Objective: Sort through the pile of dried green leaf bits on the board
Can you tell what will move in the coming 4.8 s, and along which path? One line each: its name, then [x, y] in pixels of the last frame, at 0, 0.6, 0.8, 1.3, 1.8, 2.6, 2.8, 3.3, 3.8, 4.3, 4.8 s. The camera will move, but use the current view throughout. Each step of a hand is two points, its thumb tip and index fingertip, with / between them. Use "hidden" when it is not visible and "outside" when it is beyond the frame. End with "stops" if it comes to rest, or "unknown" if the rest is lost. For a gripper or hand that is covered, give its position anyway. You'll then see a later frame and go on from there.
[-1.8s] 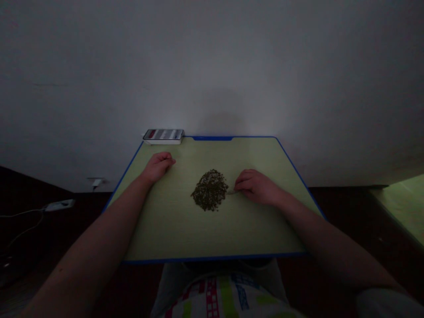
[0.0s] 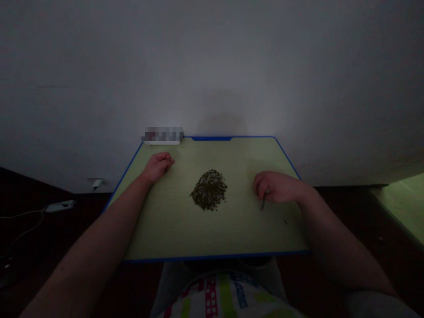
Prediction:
clear plastic ruler: [264, 200] [245, 197] [255, 205] [257, 191] [238, 185] [247, 176] [248, 172] [245, 194] [259, 195] [242, 184] [245, 194]
right hand: [267, 196]/[261, 204] [249, 195]/[243, 201] [257, 199]/[252, 209] [254, 189]/[251, 194] [240, 183]/[233, 186] [247, 176]/[242, 177] [247, 174]/[241, 171] [248, 191]/[242, 196] [259, 193]/[256, 198] [241, 180]/[232, 177] [245, 189]/[235, 187]

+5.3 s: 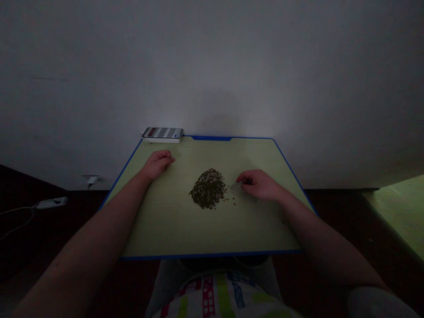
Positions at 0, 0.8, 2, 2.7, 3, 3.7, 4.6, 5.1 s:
clear plastic ruler: [243, 190] [250, 175] [239, 182] [241, 190] [240, 196] [243, 203] [240, 199] [249, 191]
right hand: [245, 187]/[237, 184] [247, 174]/[243, 174] [238, 178]/[231, 176] [240, 186]/[233, 184] [238, 191]/[231, 190] [240, 197]/[233, 198] [241, 195]/[235, 195] [250, 187]/[245, 187]

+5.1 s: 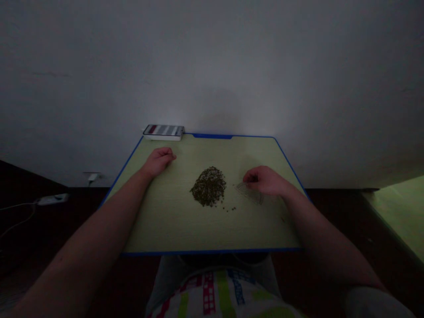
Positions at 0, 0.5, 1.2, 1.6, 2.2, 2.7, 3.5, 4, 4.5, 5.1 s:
clear plastic ruler: [250, 189] [247, 177] [244, 199] [240, 197] [248, 189] [246, 190] [248, 188] [262, 195] [243, 181] [238, 185]
right hand: [250, 185]/[245, 185] [246, 172]/[240, 169] [241, 192]/[233, 192] [238, 192]/[232, 191] [245, 183]/[241, 181] [246, 185]/[242, 184] [252, 188]/[247, 194] [266, 193]/[262, 198] [244, 180]/[237, 176] [240, 184]/[231, 180]

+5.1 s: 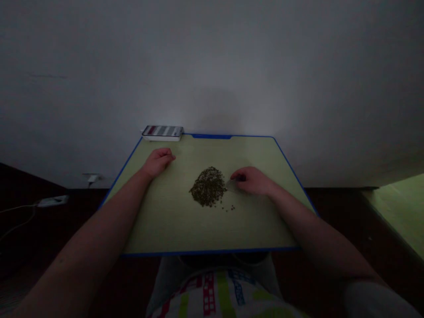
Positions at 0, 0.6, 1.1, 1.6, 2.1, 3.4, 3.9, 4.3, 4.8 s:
clear plastic ruler: [238, 185] [240, 189] [242, 194] [241, 190] [244, 176] [255, 162] [254, 187] [246, 196] [243, 180]
right hand: [240, 184]/[230, 180] [242, 188]/[233, 186] [242, 190]/[233, 188] [244, 188]/[237, 185] [245, 175]/[242, 176] [253, 165]/[252, 163] [256, 187]/[249, 179] [249, 196]/[241, 188] [244, 179]/[237, 175]

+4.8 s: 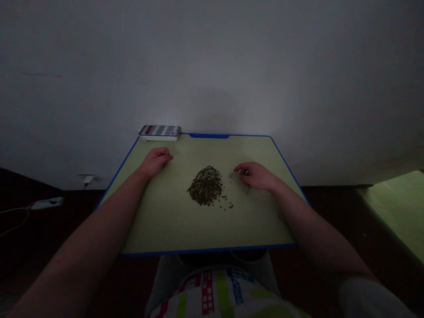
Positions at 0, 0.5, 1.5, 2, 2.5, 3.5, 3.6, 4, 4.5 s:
clear plastic ruler: [240, 179] [245, 187] [238, 188] [249, 176] [253, 186] [251, 196] [243, 196] [238, 196] [238, 194]
right hand: [242, 178]/[235, 174] [244, 185]/[237, 180] [241, 186]/[231, 182] [249, 173]/[243, 165] [257, 187]/[251, 193] [254, 196]/[246, 191] [245, 196]/[238, 191] [239, 196]/[231, 191] [238, 195]/[231, 189]

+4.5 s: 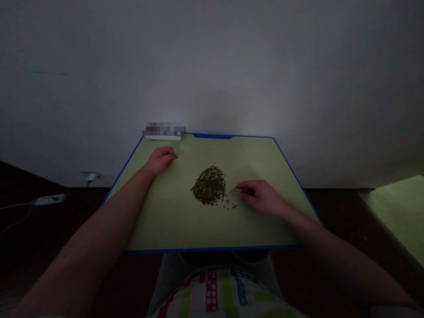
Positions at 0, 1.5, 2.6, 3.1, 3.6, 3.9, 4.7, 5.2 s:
clear plastic ruler: [241, 194] [238, 193] [237, 192] [252, 189] [241, 179] [236, 178] [237, 178] [247, 165]
right hand: [241, 195]/[234, 189] [239, 194]/[232, 190] [239, 193]/[233, 189] [252, 185]/[249, 182] [240, 178]/[237, 183] [236, 176]/[232, 181] [237, 178]/[233, 182] [246, 166]/[241, 168]

